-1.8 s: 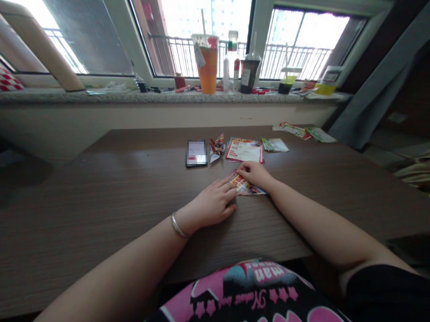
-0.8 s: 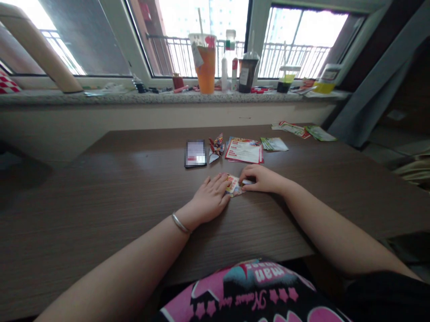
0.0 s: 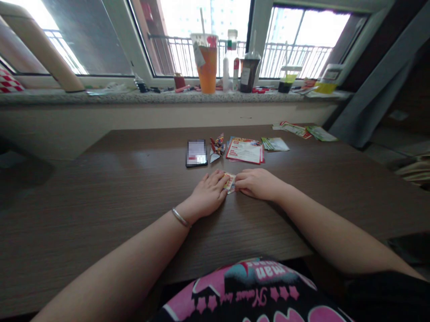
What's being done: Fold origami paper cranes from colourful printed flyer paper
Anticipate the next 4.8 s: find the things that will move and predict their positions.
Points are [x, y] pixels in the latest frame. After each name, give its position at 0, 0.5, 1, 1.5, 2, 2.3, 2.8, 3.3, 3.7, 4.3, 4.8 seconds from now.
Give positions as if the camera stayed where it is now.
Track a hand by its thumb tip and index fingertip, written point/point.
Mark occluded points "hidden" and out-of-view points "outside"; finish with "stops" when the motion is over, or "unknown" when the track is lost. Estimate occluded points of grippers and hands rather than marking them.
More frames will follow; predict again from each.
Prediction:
colourful printed flyer paper square: [232, 182] [233, 183] [232, 183] [232, 182] [231, 182] [231, 180] [230, 181] [231, 182] [232, 178] [234, 173] [235, 171]
left hand: [227, 190]/[228, 178] [226, 191]/[229, 178] [225, 190]/[229, 178] [225, 190]/[229, 178] [230, 192]/[231, 181] [231, 192]/[231, 189] [224, 185]/[225, 186] [226, 184]/[226, 186] [221, 182]/[221, 184] [212, 175]/[212, 177] [205, 172]/[206, 173]
right hand: [239, 189]/[237, 192] [254, 185]/[251, 189] [265, 181]/[261, 185] [254, 183]/[251, 179] [240, 189]/[237, 188] [239, 188]/[239, 187] [237, 185]/[235, 184] [235, 184]/[235, 185] [244, 177]/[242, 179] [255, 169]/[253, 171] [259, 166]/[257, 168]

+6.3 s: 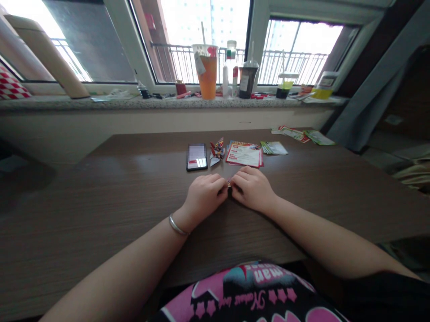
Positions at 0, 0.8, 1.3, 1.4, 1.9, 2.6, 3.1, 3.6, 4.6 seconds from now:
colourful printed flyer paper square: [229, 185] [232, 179] [232, 178] [232, 178] [229, 182] [231, 189] [235, 199] [234, 201] [229, 195]
left hand: [225, 186]/[222, 191] [216, 182]/[214, 186] [213, 180]/[212, 184] [213, 181]/[211, 184] [217, 188]/[216, 188] [231, 206]/[233, 205] [224, 199]/[231, 192] [220, 203]/[227, 196] [223, 196]/[220, 195]
right hand: [234, 186]/[234, 187] [251, 176]/[249, 177] [254, 174]/[252, 175] [254, 175]/[252, 176] [248, 178]/[246, 179] [242, 186]/[240, 184] [240, 189]/[235, 184] [238, 192]/[234, 187] [239, 201]/[237, 194]

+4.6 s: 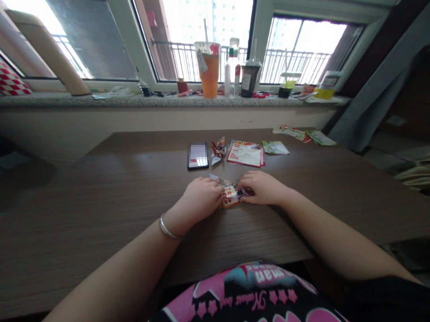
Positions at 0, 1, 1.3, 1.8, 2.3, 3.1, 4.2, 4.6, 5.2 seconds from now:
colourful printed flyer paper square: [231, 194] [233, 184] [236, 181] [237, 184] [235, 186] [234, 193] [233, 183] stops
left hand: [225, 195]/[222, 194] [223, 193]/[221, 163] [224, 194]/[223, 174] [224, 195]/[231, 185] [222, 193]/[227, 188] [230, 210]/[234, 192] [223, 186]/[215, 190] [219, 184]/[214, 188] [221, 186]/[218, 172]
right hand: [241, 200]/[239, 193] [244, 178]/[250, 181] [248, 174]/[254, 178] [249, 178]/[254, 178] [249, 182]/[234, 179] [243, 192]/[234, 187] [245, 186]/[242, 191] [245, 192]/[242, 190] [244, 182]/[251, 185]

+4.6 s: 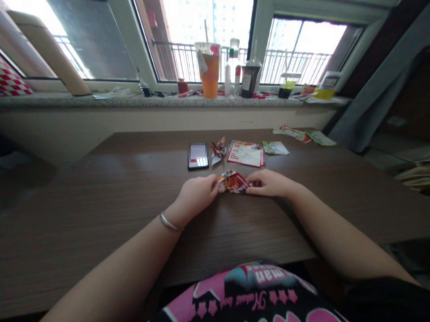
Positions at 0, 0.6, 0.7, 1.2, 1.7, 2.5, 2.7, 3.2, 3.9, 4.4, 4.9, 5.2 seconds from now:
colourful printed flyer paper square: [234, 182] [235, 179] [235, 179] [237, 185] [236, 186] [238, 186] [239, 186] [237, 185] [231, 204] [234, 207] [231, 190] [230, 188]
left hand: [220, 183]/[214, 188] [221, 186]/[218, 172] [222, 187]/[220, 174] [227, 192]/[225, 186] [229, 192]/[232, 191] [235, 197]/[240, 184] [235, 201]/[239, 184] [233, 200]/[237, 182] [230, 193]/[224, 185] [230, 189]/[226, 187] [227, 183]/[227, 177] [227, 183]/[226, 185]
right hand: [246, 192]/[242, 190] [244, 182]/[251, 185] [245, 180]/[252, 183] [248, 180]/[254, 183] [248, 180]/[251, 183] [245, 179]/[249, 181] [245, 179]/[249, 181] [244, 177]/[243, 176] [236, 191]/[232, 187] [236, 187]/[234, 187] [235, 181]/[237, 183] [235, 181]/[237, 183]

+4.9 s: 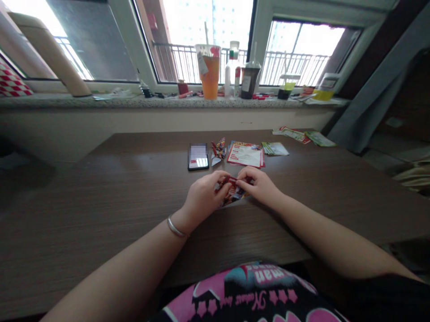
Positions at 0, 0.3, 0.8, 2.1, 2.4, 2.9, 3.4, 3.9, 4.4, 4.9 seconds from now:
colourful printed flyer paper square: [232, 191] [231, 189] [230, 190] [232, 192] [233, 193] [234, 194] [237, 199] [241, 204] [240, 202] [243, 196]
left hand: [228, 184]/[228, 178] [228, 184]/[227, 186] [226, 180]/[227, 183] [229, 182]/[227, 187] [230, 183]/[228, 188] [231, 182]/[227, 188] [233, 186]/[230, 191] [235, 189]/[232, 194] [233, 192]/[231, 185] [235, 194]/[235, 197]

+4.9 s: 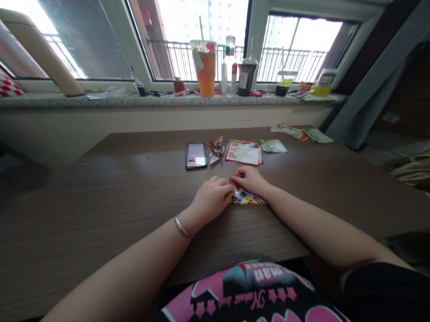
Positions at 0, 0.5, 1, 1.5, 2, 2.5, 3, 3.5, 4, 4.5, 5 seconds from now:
colourful printed flyer paper square: [240, 195] [241, 190] [239, 188] [239, 188] [237, 185] [233, 183] stops
left hand: [232, 193]/[232, 196] [235, 197]/[238, 197] [234, 203]/[235, 201] [230, 208]/[237, 201] [229, 206]/[237, 200] stops
right hand: [232, 178]/[233, 181] [235, 175]/[236, 177] [235, 173]/[237, 175] [235, 173]/[237, 175] [242, 186]/[240, 182] [242, 192]/[236, 189] [240, 192]/[233, 188] [240, 194]/[236, 195] [240, 195]/[236, 195] [239, 192]/[237, 194] [247, 190]/[247, 194]

